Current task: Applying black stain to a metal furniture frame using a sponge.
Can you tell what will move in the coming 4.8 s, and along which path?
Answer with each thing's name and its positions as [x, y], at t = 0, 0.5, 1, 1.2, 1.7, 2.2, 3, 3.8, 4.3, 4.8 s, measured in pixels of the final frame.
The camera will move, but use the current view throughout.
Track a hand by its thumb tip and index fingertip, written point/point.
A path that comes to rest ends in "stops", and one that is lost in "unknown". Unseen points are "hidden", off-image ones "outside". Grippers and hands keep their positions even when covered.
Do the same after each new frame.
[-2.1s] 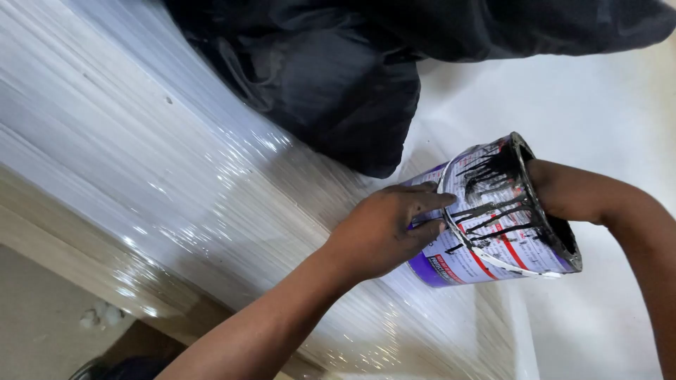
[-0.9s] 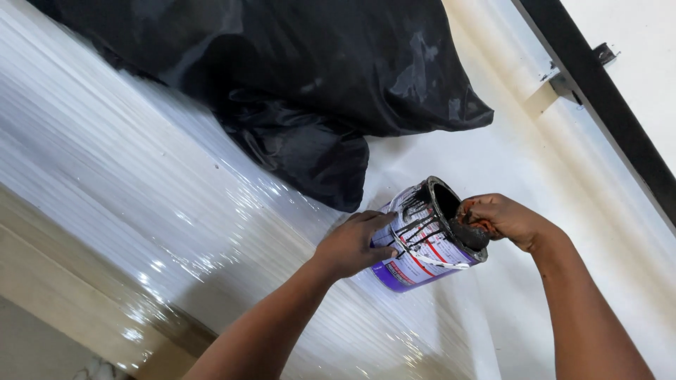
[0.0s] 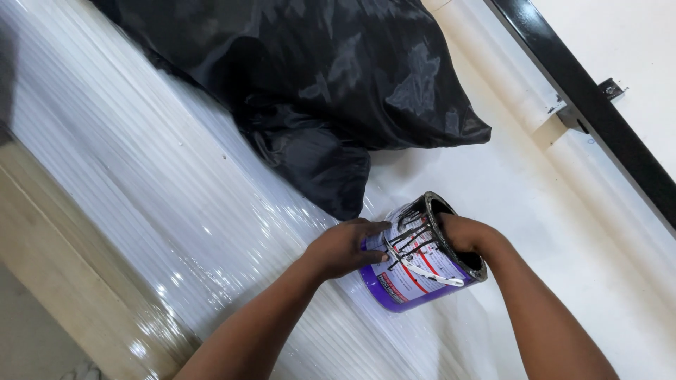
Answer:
black-stained orange sponge: [460, 237] [456, 233] [465, 238] [467, 245] [498, 243] outside outside outside outside outside
left hand: [384, 254]/[386, 222] [384, 253]/[386, 221] [384, 253]/[386, 222] [384, 254]/[387, 222] [387, 244]/[382, 218] [436, 231]/[438, 220] outside unknown
right hand: [433, 242]/[436, 235] [447, 221]/[441, 226] [463, 220]/[464, 228] [459, 228]/[464, 237] [506, 227]/[496, 231] outside outside outside outside outside

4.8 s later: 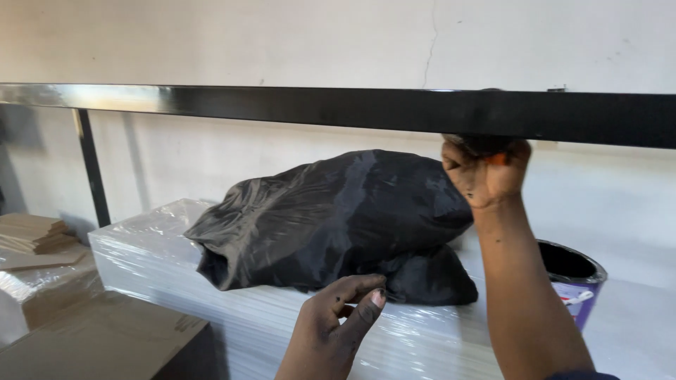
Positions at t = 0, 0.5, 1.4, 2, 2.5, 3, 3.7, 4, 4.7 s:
black-stained orange sponge: [489, 147] [474, 144] [448, 140] [277, 132] [170, 121] [87, 113] [42, 107] [71, 110] [344, 160]
left hand: [380, 293]/[387, 281] [528, 300]/[517, 287] [257, 296]/[271, 283] [144, 231]/[160, 224] [117, 207]/[135, 208] [44, 202]/[60, 195] [83, 225]/[97, 218] [77, 225]/[96, 218] [204, 236]/[227, 235]
right hand: [504, 138]/[495, 137] outside [447, 132]/[447, 124] [273, 125]/[280, 114] [169, 113]/[163, 106] [98, 115]/[82, 111] [41, 101]/[46, 102] [67, 96]/[79, 102] [336, 173]/[349, 163]

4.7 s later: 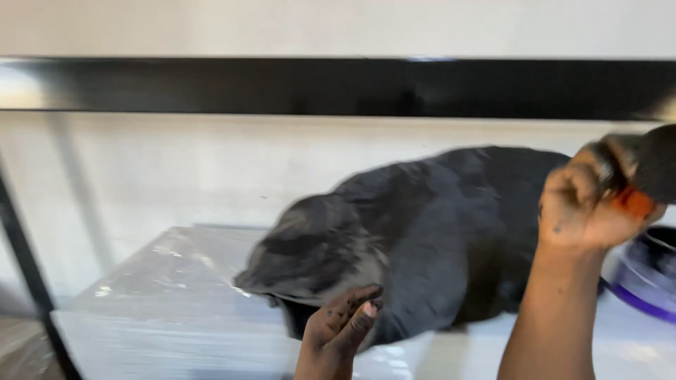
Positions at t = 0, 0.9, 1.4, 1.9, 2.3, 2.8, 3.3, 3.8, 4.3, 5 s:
purple can of black stain: [646, 274] [646, 274] [646, 274] [646, 274] [655, 283] outside outside outside outside outside
black-stained orange sponge: [650, 172] outside outside outside outside outside outside outside outside outside
left hand: [371, 302]/[379, 290] outside outside outside/[659, 290] [616, 289]/[614, 288] outside outside outside outside outside
right hand: [654, 193]/[643, 175] outside outside outside outside unknown

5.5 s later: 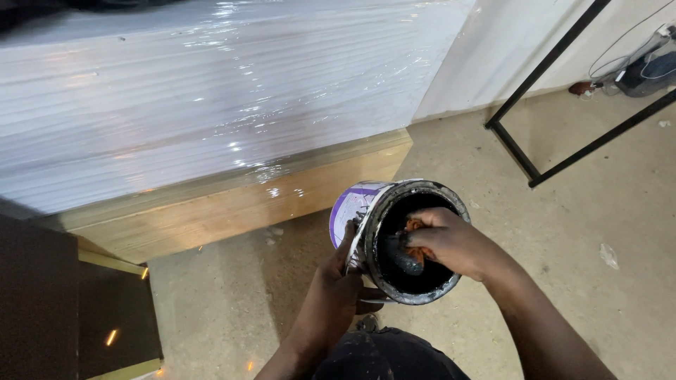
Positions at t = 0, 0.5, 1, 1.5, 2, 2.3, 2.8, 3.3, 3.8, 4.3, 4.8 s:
purple can of black stain: [399, 240] [403, 244] [410, 252] [423, 250] [446, 246] [470, 244] [472, 171] [475, 98] outside outside outside
black-stained orange sponge: [408, 249] [414, 259] [434, 284] [431, 274] [474, 266] [479, 258] [498, 181] [515, 113] outside outside outside
left hand: [357, 278]/[351, 222] [362, 284]/[357, 226] [374, 284]/[368, 231] [391, 279]/[381, 230] [420, 279]/[404, 231] [445, 278]/[430, 225] unknown
right hand: [409, 241]/[419, 243] [419, 250]/[413, 253] [433, 267]/[418, 265] [421, 264]/[423, 276] [478, 245]/[464, 244] [484, 246]/[480, 250] unknown

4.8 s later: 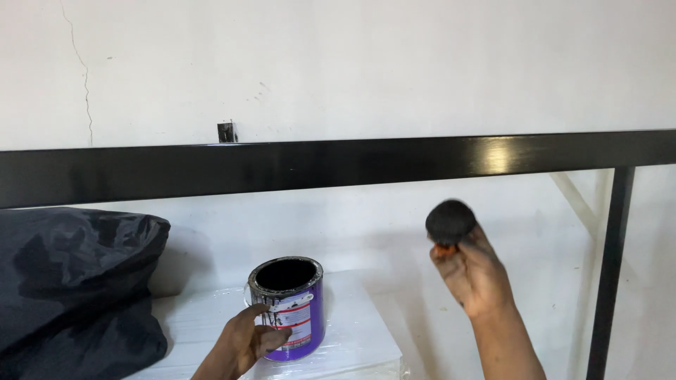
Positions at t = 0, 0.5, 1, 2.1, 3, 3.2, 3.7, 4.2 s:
black-stained orange sponge: [449, 227] [412, 186] [113, 194] [230, 181] [623, 169] [596, 151] [407, 129] [149, 125]
left hand: [267, 310]/[274, 314] [199, 341]/[214, 334] outside [74, 337]/[112, 318] [384, 297]/[387, 286] [384, 293]/[387, 283] [309, 318]/[314, 305] outside/[95, 362]
right hand: [453, 237]/[455, 216] [404, 181]/[419, 178] [105, 194]/[109, 177] [231, 165]/[243, 184] [614, 166]/[622, 173] [584, 159]/[595, 168] [413, 138]/[400, 128] [166, 129]/[162, 126]

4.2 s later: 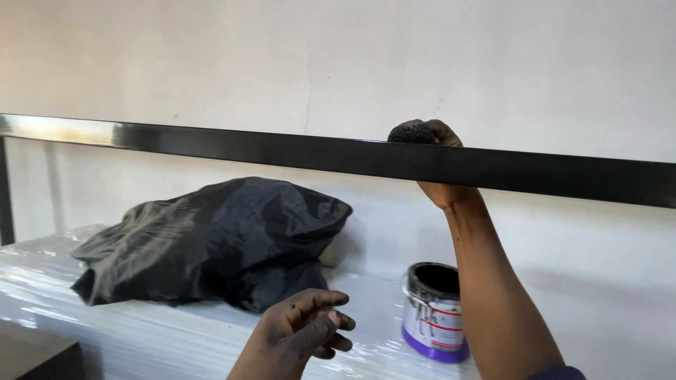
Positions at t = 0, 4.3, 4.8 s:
black-stained orange sponge: [412, 134] outside hidden
right hand: [421, 138]/[424, 135] outside unknown

